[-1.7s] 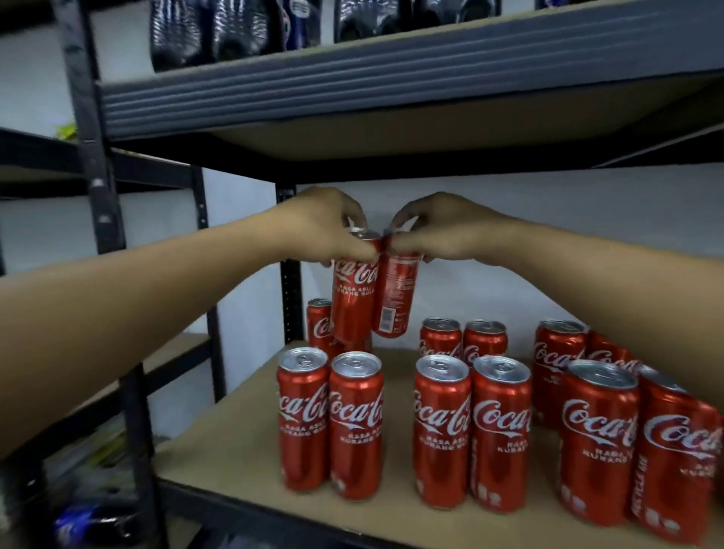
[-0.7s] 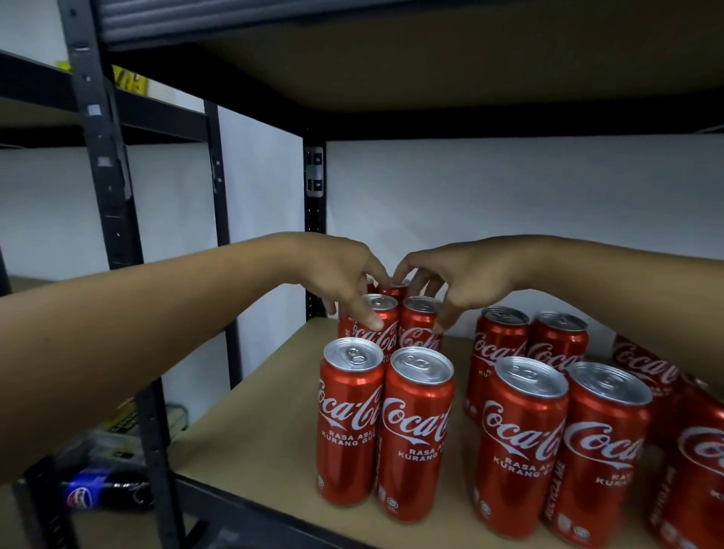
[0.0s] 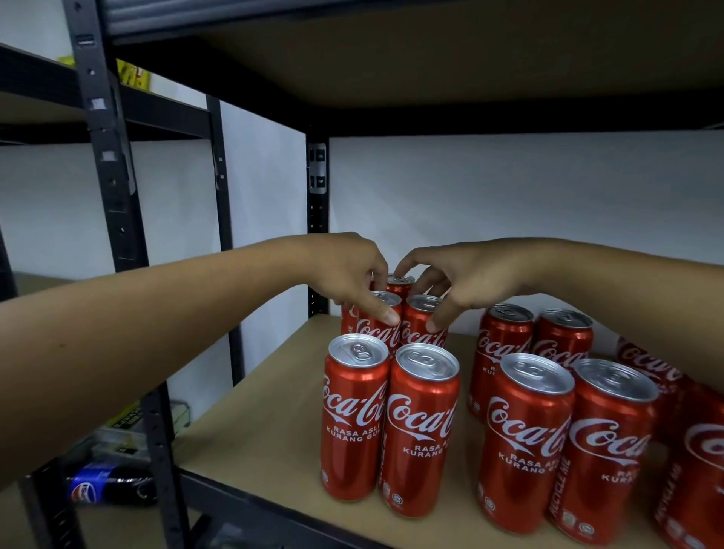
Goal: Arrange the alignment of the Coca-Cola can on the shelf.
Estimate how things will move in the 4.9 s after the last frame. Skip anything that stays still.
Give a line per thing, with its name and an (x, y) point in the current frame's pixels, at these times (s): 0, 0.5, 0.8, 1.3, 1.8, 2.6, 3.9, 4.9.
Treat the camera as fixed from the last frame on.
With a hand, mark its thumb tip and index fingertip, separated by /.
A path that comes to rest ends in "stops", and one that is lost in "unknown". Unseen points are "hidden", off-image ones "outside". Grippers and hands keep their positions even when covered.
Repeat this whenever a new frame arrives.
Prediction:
red Coca-Cola can: (424, 321) (424, 323) (434, 327) hidden hidden (426, 319) (439, 327) (439, 327)
red Coca-Cola can: (354, 417) (354, 417) (354, 417) (357, 424) (365, 422) (367, 407) stops
red Coca-Cola can: (419, 430) (419, 430) (419, 430) (419, 435) (429, 431) (432, 417) stops
left hand: (400, 321)/(382, 302) (398, 326)/(396, 300) (425, 297)/(425, 290) (366, 410)/(387, 374) (381, 402)/(394, 367) (382, 331)/(400, 299) outside outside
right hand: (427, 329)/(397, 276) (414, 312)/(402, 270) (439, 294)/(429, 281) (406, 407)/(401, 341) (415, 402)/(409, 339) (410, 340)/(410, 303) outside outside

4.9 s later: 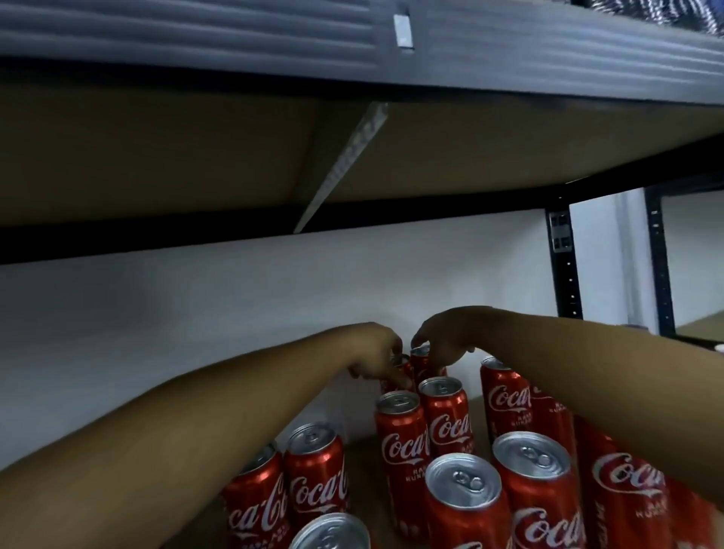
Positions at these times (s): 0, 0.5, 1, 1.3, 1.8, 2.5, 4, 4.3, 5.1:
red Coca-Cola can: (396, 375) (382, 373) (325, 307) (183, 306) hidden hidden hidden hidden hidden
red Coca-Cola can: (428, 362) (418, 353) (365, 300) (241, 312) outside hidden hidden hidden hidden
left hand: (412, 384)/(396, 353) (395, 366)/(384, 337) (333, 338)/(330, 292) (194, 345)/(191, 277) unknown
right hand: (432, 366)/(415, 342) (419, 342)/(407, 325) (367, 296)/(359, 252) (242, 307)/(238, 235) outside unknown

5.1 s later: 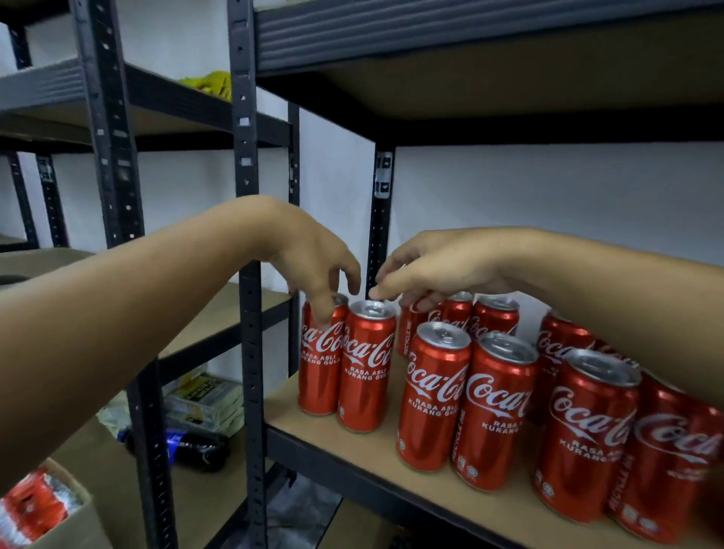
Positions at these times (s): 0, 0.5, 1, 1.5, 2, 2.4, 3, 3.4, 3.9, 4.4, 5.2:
red Coca-Cola can: (412, 328) (412, 328) (400, 304) (374, 287) (371, 288) stops
red Coca-Cola can: (462, 284) (462, 284) (431, 302) (406, 319) (406, 320) (402, 322) (400, 327) (400, 327) (402, 310) stops
left hand: (328, 324)/(357, 292) (420, 287)/(431, 255) (397, 291)/(409, 280) (367, 291)/(382, 280) (376, 294)/(375, 284) (369, 294)/(376, 283) (363, 290)/(381, 280) (362, 293)/(381, 280) (396, 274)/(402, 252) (383, 287)/(390, 275) outside
right hand: (372, 294)/(379, 287) (448, 280)/(448, 262) (428, 282)/(429, 278) (401, 291)/(390, 260) (404, 300)/(388, 259) (406, 301)/(385, 260) (397, 303)/(387, 253) (396, 303)/(391, 256) (449, 281)/(437, 273) (496, 300)/(463, 275) unknown

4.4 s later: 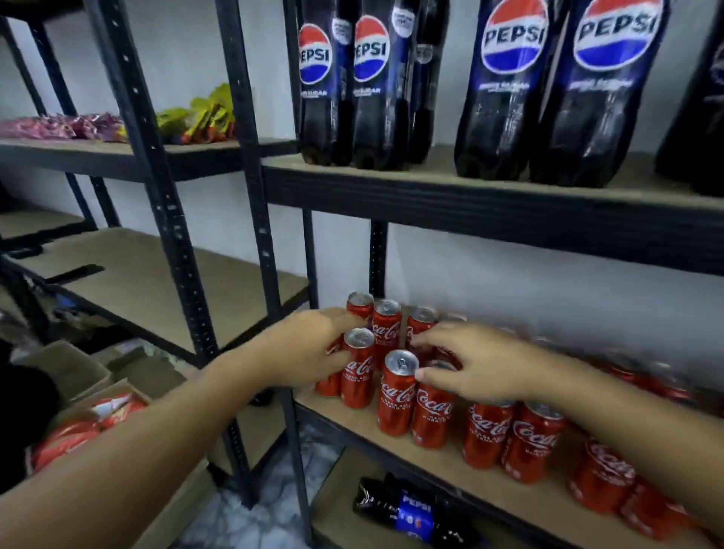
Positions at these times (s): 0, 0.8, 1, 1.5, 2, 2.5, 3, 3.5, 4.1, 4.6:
red Coca-Cola can: (397, 393) (397, 393) (397, 393) (397, 393) (397, 393) (402, 385) (402, 384) (401, 385) (401, 383) (401, 368)
red Coca-Cola can: (432, 410) (432, 410) (432, 410) (432, 410) (432, 410) (440, 394) (443, 392) (441, 400) (441, 396) (437, 408)
left hand: (352, 356)/(363, 334) (275, 335)/(304, 293) (300, 331)/(332, 290) (353, 382)/(359, 359) (396, 431)/(383, 395) (399, 413)/(390, 395) (398, 413)/(389, 386) (388, 415)/(389, 382) (389, 414)/(385, 385) (383, 415)/(380, 384)
right hand: (415, 372)/(408, 338) (364, 334)/(391, 287) (384, 337)/(406, 291) (404, 395)/(431, 370) (421, 443)/(447, 428) (425, 434)/(433, 432) (422, 413)/(454, 413) (424, 423)/(446, 414) (420, 419)/(449, 414) (418, 429)/(449, 411)

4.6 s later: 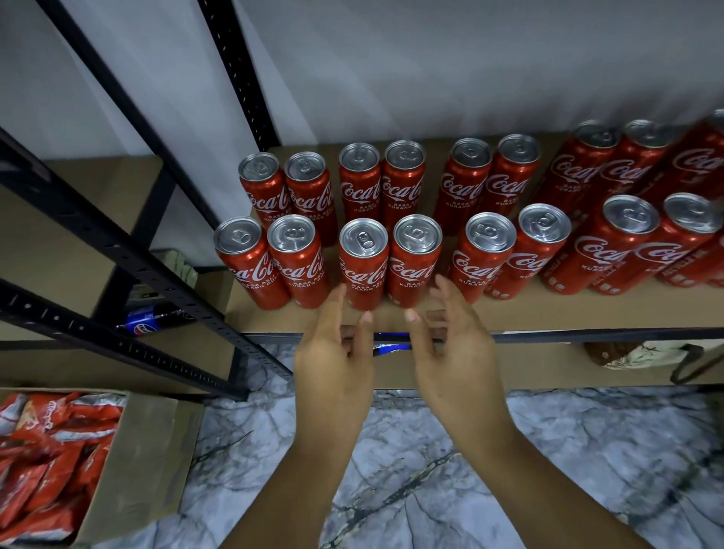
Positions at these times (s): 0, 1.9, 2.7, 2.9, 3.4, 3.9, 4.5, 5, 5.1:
red Coca-Cola can: (478, 257) (482, 259) (488, 264) (495, 270) stops
red Coca-Cola can: (528, 251) (528, 251) (539, 260) (545, 264) stops
red Coca-Cola can: (463, 182) (463, 182) (463, 182) (463, 182) (470, 186) (483, 182) (475, 173) stops
red Coca-Cola can: (509, 175) (509, 175) (509, 175) (509, 175) (510, 178) (527, 176) (532, 165) stops
left hand: (365, 313)/(344, 277) (510, 253)/(512, 182) (514, 264)/(514, 235) (534, 228)/(524, 179) (482, 183)/(483, 139) (511, 182)/(507, 135) (648, 261)/(650, 196) (656, 246)/(670, 167) (650, 244)/(650, 189)
right hand: (413, 310)/(436, 272) (547, 242)/(530, 199) (546, 259)/(544, 231) (570, 193)/(549, 169) (521, 176)/(508, 137) (543, 167)/(520, 138) outside (698, 249)/(711, 170) (676, 248)/(684, 176)

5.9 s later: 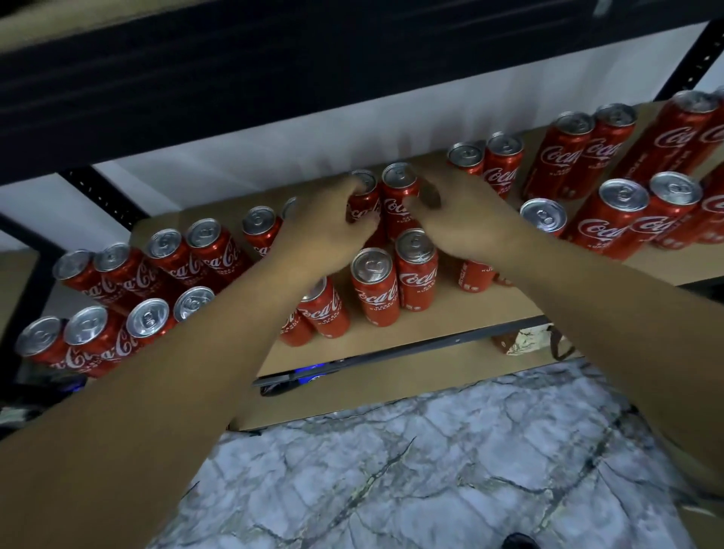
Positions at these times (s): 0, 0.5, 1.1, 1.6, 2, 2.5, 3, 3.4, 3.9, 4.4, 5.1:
red Coca-Cola can: (376, 288) (376, 288) (376, 288) (376, 288) (376, 288) (376, 288) (376, 288) (376, 288) (381, 281) (378, 279) (376, 268)
red Coca-Cola can: (416, 271) (416, 271) (416, 271) (416, 271) (416, 271) (416, 271) (416, 271) (416, 271) (414, 265) (413, 267) (413, 243)
left hand: (379, 213)/(367, 185) (375, 202)/(363, 177) (370, 206)/(357, 167) (356, 359)/(356, 293) outside unknown
right hand: (407, 194)/(401, 174) (391, 187)/(389, 167) (393, 184)/(391, 155) (409, 352)/(399, 292) unknown

